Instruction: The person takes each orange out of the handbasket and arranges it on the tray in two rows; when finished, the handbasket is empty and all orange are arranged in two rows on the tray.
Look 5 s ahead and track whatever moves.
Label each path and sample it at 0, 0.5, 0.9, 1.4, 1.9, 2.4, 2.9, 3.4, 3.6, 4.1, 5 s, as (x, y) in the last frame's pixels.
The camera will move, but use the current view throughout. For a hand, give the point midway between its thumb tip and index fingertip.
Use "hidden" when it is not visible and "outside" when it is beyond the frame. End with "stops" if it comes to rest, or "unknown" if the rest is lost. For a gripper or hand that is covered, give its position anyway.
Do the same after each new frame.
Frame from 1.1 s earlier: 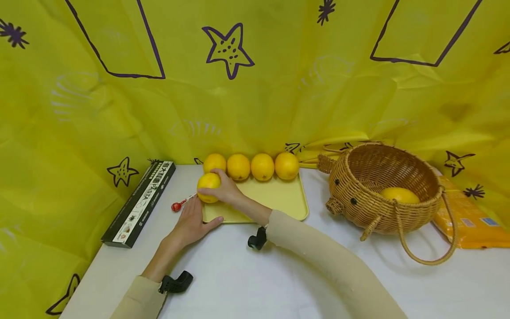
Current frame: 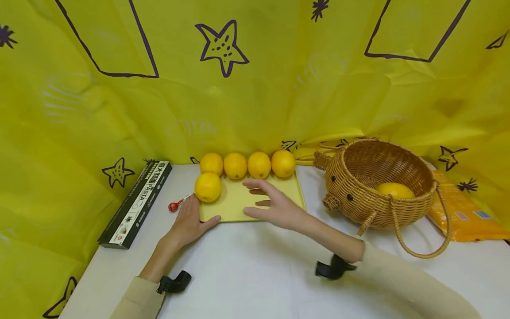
orange: hidden hidden hidden hidden hidden hidden hidden (369, 180) (369, 175) (374, 140) (333, 142)
right hand: (249, 195) (353, 187) (384, 152) (373, 146) (360, 172) (356, 193) (358, 197) (362, 175) (364, 167) (382, 125) (341, 130)

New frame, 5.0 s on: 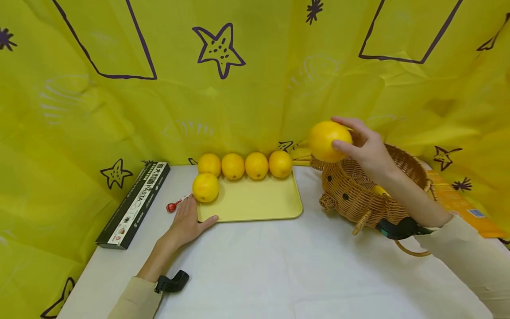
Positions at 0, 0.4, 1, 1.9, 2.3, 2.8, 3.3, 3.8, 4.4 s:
orange: (329, 142) (295, 155) (260, 171) (232, 180) (230, 184) (230, 188) stops
right hand: (336, 130) (300, 149) (262, 165) (234, 173) (229, 179) (229, 182) (234, 178) (301, 190) (322, 189)

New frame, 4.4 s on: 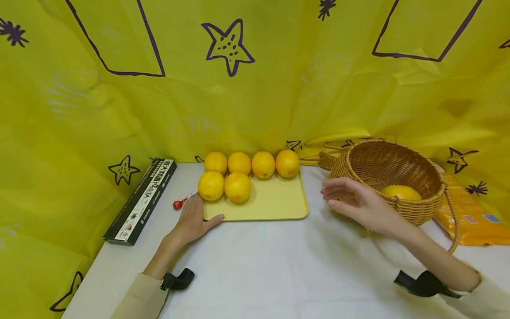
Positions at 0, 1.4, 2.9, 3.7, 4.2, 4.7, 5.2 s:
orange: (401, 193) (401, 193) (405, 193) (405, 191) (392, 158) (388, 130) (359, 137)
right hand: (332, 190) (383, 186) (387, 198) (390, 193) (385, 150) (392, 120) (364, 130)

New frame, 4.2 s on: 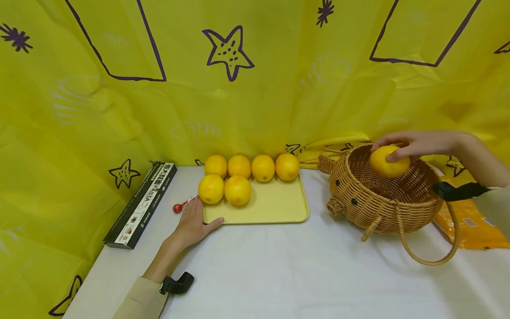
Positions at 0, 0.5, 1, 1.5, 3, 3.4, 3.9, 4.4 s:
orange: (390, 161) (386, 133) (357, 140) (327, 157) (267, 185) (264, 186) stops
right hand: (384, 153) (390, 124) (362, 133) (329, 153) (265, 176) (262, 178) stops

